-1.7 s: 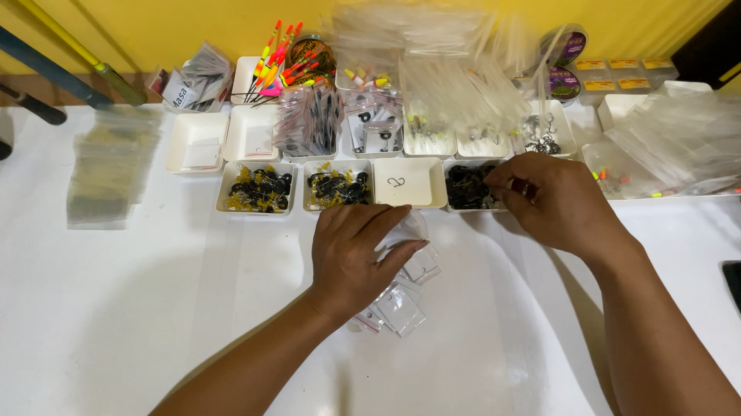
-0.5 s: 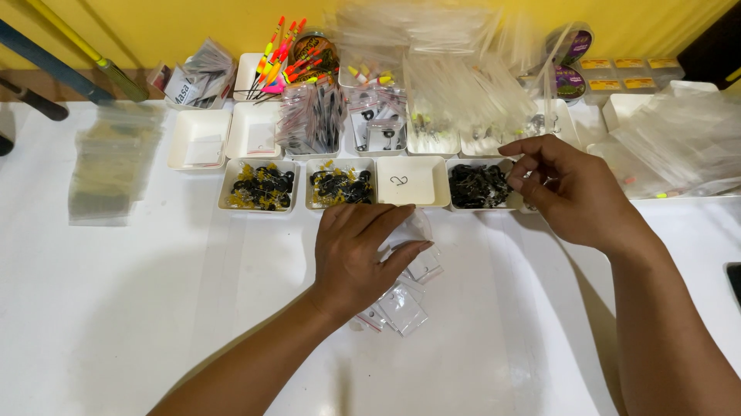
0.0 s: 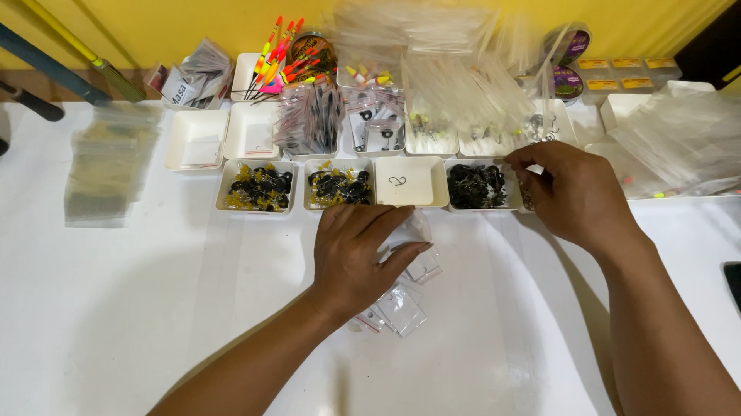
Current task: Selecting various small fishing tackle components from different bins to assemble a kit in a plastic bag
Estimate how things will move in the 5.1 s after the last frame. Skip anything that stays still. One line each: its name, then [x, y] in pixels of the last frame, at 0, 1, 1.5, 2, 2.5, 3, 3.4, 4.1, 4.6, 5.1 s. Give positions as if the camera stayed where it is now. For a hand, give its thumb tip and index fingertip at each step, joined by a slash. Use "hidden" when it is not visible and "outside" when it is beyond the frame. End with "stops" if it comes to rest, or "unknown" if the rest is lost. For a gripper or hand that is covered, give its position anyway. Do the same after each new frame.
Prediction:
small black bead tackle piece: hidden [496, 175] [480, 184] [447, 204] [430, 213] [424, 214] [412, 224] [395, 227] hidden hidden
left hand: [426, 240]/[409, 210] [428, 242]/[412, 212] [433, 248]/[417, 217] [423, 237]/[405, 207] [422, 233]/[403, 208] [422, 231]/[399, 214] [419, 231]/[401, 207] [417, 231]/[400, 205] [425, 240]/[421, 223] [417, 235]/[415, 230]
right hand: [525, 175]/[512, 162] [518, 172]/[509, 158] [490, 179]/[487, 169] [462, 198]/[476, 189] [445, 206]/[463, 201] [440, 209]/[457, 212] [424, 219]/[441, 216] [427, 220]/[429, 206] [427, 238]/[426, 202] [435, 236]/[422, 206]

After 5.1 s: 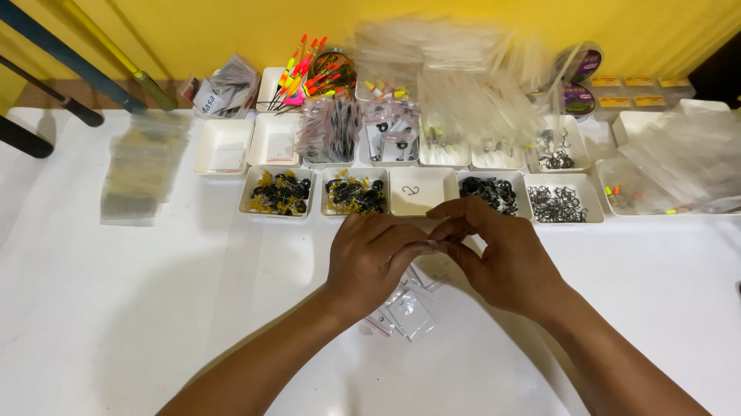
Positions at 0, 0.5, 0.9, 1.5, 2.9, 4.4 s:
small clear zip bag: [430, 242] [377, 184] [398, 143] [400, 135] stops
left hand: [428, 243]/[427, 238] [376, 179]/[374, 171] [400, 141]/[397, 138] [399, 156]/[396, 134] [403, 164]/[398, 124] [401, 158]/[407, 136]
right hand: [445, 244]/[434, 215] [485, 211]/[482, 192] [488, 204]/[486, 195] [485, 207]/[483, 197] [482, 208]/[482, 203] [484, 207]/[483, 203]

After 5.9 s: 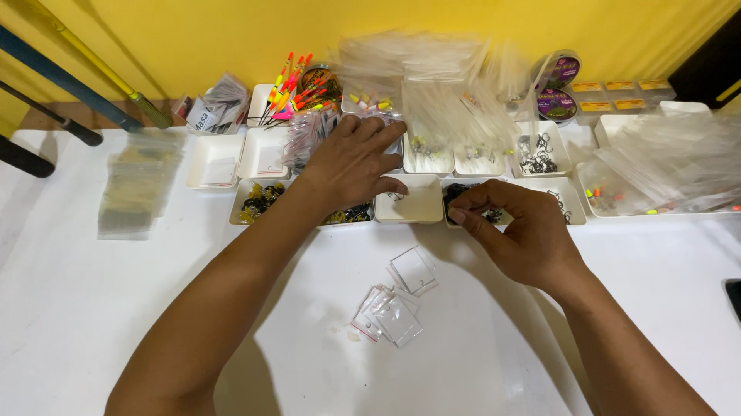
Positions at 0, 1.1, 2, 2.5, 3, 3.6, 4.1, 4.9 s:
small clear zip bag: [391, 144] [391, 145] [368, 149] stops
left hand: [409, 193]/[385, 167] [409, 193]/[378, 168] [367, 232]/[371, 231] [375, 235]/[378, 236] [386, 238]/[385, 223] [386, 243]/[383, 229] [387, 249]/[386, 231] [389, 243]/[380, 234]
right hand: [458, 213]/[457, 209] [461, 211]/[459, 205] [433, 284]/[416, 260] [425, 292]/[409, 268] [407, 206]/[404, 194] [403, 199]/[409, 203] [406, 196]/[418, 197] [476, 190]/[476, 173]

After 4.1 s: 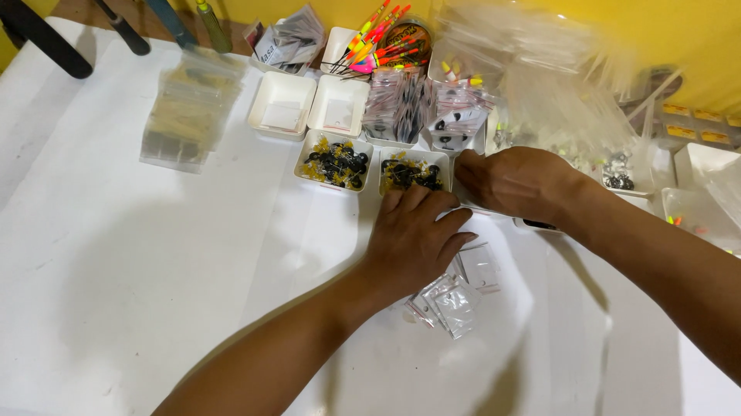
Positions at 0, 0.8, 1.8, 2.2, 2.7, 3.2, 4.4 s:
small clear zip bag: [455, 311] [455, 311] [455, 311] [452, 308] [491, 260] [494, 238] [498, 249]
left hand: [468, 235]/[469, 215] [477, 230]/[468, 218] [480, 227]/[483, 217] [478, 221]/[481, 211] [474, 219]/[481, 203] [487, 232]/[491, 228] [506, 256]/[520, 234]
right hand: [480, 183]/[492, 186] [577, 193]/[580, 175] [511, 287]/[507, 261] [463, 340]/[454, 290] [498, 286]/[520, 242] [515, 255]/[528, 229] [501, 264]/[499, 263]

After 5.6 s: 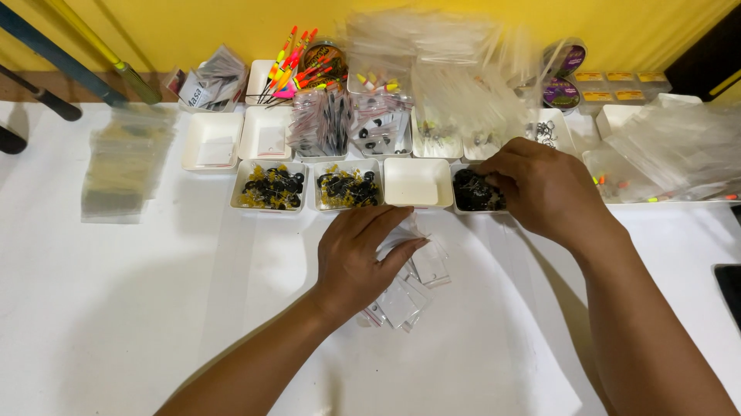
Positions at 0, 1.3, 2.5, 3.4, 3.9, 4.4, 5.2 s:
small black bead tackle piece: hidden [481, 153] hidden [466, 169] [450, 199] [435, 227] [426, 216]
right hand: [504, 180]/[479, 171] [502, 153]/[505, 154] [452, 171]/[464, 161] [478, 156]/[480, 160] [446, 218]/[443, 213] [444, 232]/[449, 218] [464, 217]/[464, 190]

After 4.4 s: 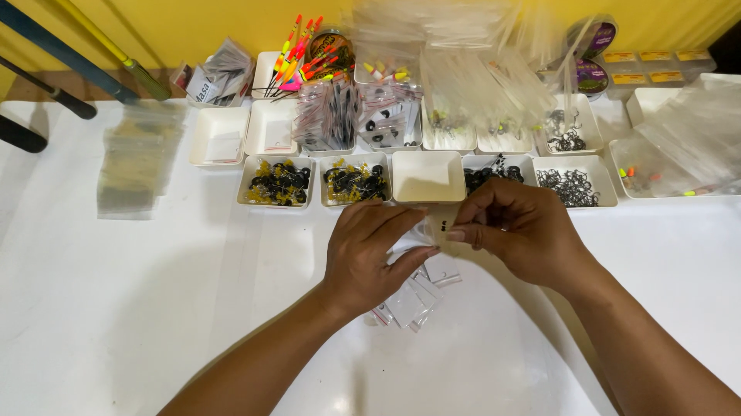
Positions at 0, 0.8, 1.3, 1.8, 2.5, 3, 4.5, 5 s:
small clear zip bag: [412, 238] [406, 228] [415, 233] [423, 236] [413, 232] [433, 236] [409, 111] [392, 116]
small black bead tackle piece: [443, 225] [433, 214] [417, 233] [425, 236] [417, 234] hidden hidden hidden
left hand: [437, 244]/[423, 210] [429, 232]/[412, 206] [433, 241]/[421, 213] [436, 240]/[425, 220] [430, 240]/[415, 210] [430, 236]/[428, 227] [409, 131]/[401, 108] [422, 182]/[406, 172]
right hand: [454, 230]/[459, 215] [474, 216]/[474, 187] [447, 234]/[454, 190] [441, 239]/[444, 210] [431, 241]/[437, 205] [451, 242]/[445, 217] [490, 207]/[488, 201] [468, 261]/[452, 241]

